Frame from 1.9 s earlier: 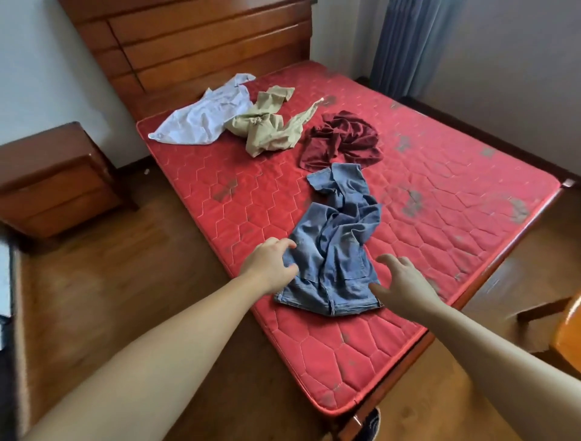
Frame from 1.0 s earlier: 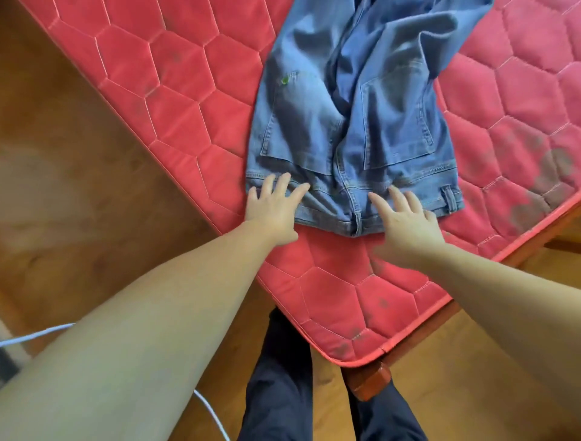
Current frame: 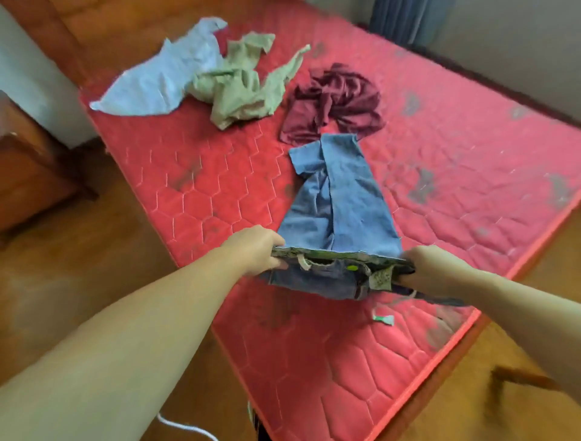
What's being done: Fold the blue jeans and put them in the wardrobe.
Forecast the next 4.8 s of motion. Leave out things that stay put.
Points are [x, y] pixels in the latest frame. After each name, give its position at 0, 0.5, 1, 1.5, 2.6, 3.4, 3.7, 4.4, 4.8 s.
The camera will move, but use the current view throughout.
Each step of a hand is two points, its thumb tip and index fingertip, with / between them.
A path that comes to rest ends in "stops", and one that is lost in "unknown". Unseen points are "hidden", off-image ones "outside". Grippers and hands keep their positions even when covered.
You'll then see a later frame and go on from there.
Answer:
blue jeans: [338, 223] [395, 82] [341, 111] [333, 96] [382, 123] [400, 93] [442, 35] outside hidden
left hand: [286, 266]/[274, 259] outside unknown
right hand: [395, 281]/[410, 280] outside unknown

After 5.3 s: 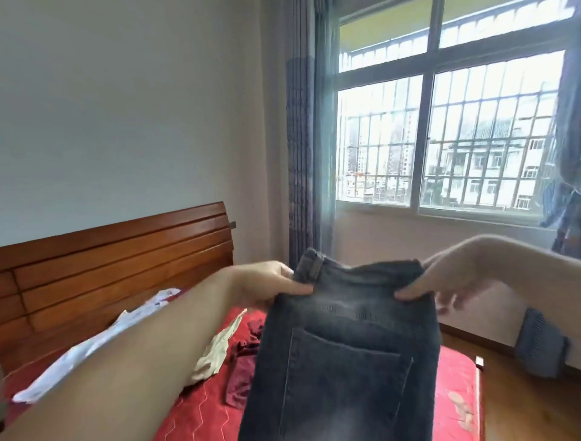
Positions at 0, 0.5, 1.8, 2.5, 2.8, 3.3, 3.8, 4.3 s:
blue jeans: [347, 359] [327, 211] outside outside outside outside outside outside
left hand: [314, 291]/[308, 301] [284, 125]/[293, 117] outside outside outside outside outside outside
right hand: [398, 303]/[411, 315] [369, 131]/[365, 129] outside outside outside outside outside outside

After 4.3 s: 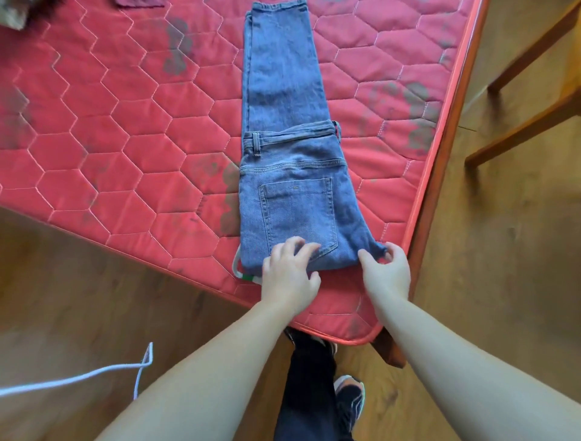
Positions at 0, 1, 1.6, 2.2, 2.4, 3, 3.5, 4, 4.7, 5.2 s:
blue jeans: [295, 159] [293, 161] [294, 159] [301, 184] [297, 199] [296, 198] [292, 193] [298, 202] [302, 230] [304, 229]
left hand: [315, 269]/[316, 241] [262, 254]/[242, 236] [261, 247]/[262, 259] [272, 269]/[272, 291] [268, 285]/[270, 309] [256, 252]/[252, 232] [254, 255]/[256, 261] [263, 284]/[252, 232] [303, 256]/[287, 245] [263, 254]/[262, 264]
right hand: [365, 249]/[381, 240] [344, 240]/[346, 246] [345, 238]/[335, 238] [345, 252]/[346, 278] [328, 279]/[341, 292] [348, 243]/[366, 215] [330, 235]/[348, 209] [345, 251]/[350, 223] [352, 290]/[358, 260] [343, 296]/[348, 263]

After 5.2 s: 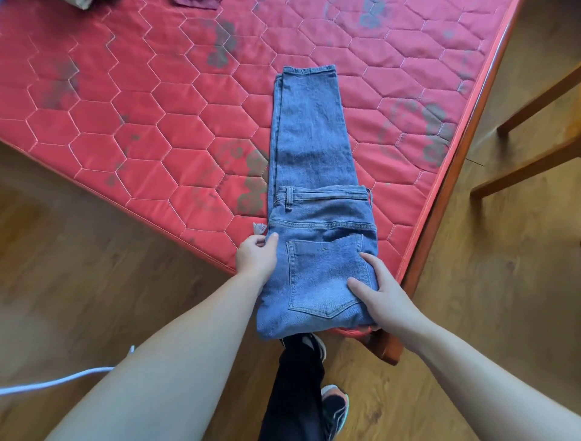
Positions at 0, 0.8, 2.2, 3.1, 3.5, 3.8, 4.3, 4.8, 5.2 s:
blue jeans: [318, 214] [316, 206] [309, 131] [317, 131] [315, 135] [311, 123] [310, 126] [318, 124] [335, 109]
left hand: [274, 234]/[272, 245] [276, 227]/[281, 225] [284, 159]/[267, 155] [273, 142]/[274, 164] [274, 141]/[271, 158] [273, 142]/[272, 164] [271, 137]/[276, 160] [302, 135]/[307, 138] [296, 82]/[295, 123]
right hand: [348, 277]/[356, 250] [340, 275]/[346, 249] [329, 152]/[352, 139] [350, 101]/[356, 77] [317, 86]/[336, 92] [327, 58]/[337, 75] [322, 99]/[337, 107] [338, 113]/[332, 130] [349, 76]/[335, 97]

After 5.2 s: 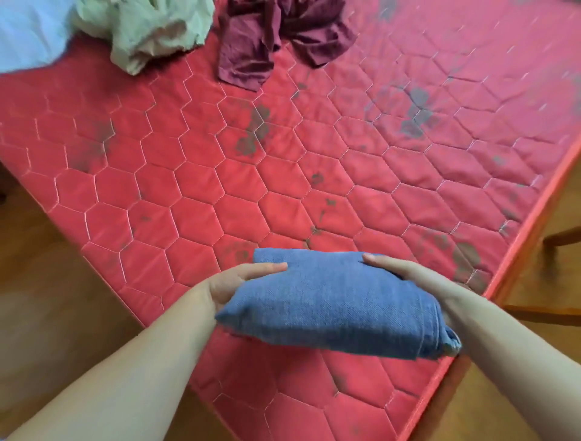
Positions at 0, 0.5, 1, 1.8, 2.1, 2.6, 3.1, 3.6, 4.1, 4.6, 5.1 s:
blue jeans: [338, 302] [324, 241] [324, 236] [321, 234] [320, 205] [320, 203] [329, 223] [267, 140] hidden hidden hidden
left hand: [294, 280]/[293, 295] [286, 247]/[291, 235] [291, 209]/[286, 228] [301, 235]/[298, 235] [297, 232]/[296, 220] [300, 221]/[283, 202] [311, 215]/[307, 223] [209, 114]/[217, 136] unknown
right hand: [363, 262]/[344, 273] [353, 231]/[343, 226] [348, 215]/[353, 223] [346, 245]/[347, 246] [352, 232]/[355, 218] [336, 210]/[363, 180] [343, 217]/[342, 220] [300, 105]/[313, 114] unknown

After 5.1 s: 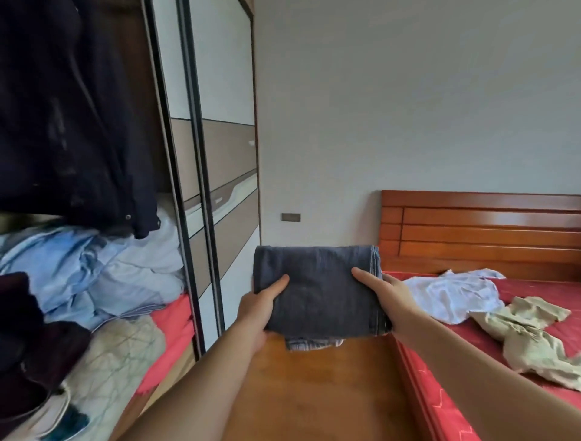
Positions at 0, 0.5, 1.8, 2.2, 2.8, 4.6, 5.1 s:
blue jeans: [320, 293] [299, 220] [277, 162] [276, 166] [276, 169] [265, 182] [265, 186]
white and brown sliding wardrobe door: [229, 173] [229, 173] [229, 173] [221, 143] [214, 152] hidden hidden
left hand: [290, 275]/[277, 285] [282, 210]/[274, 222] [264, 157]/[264, 166] [250, 175]/[250, 169] [246, 180]/[247, 170] unknown
right hand: [347, 271]/[354, 275] [328, 210]/[319, 215] [281, 162]/[283, 163] [281, 165]/[282, 166] [281, 167]/[280, 167] [269, 180]/[267, 180] [270, 182]/[267, 183]

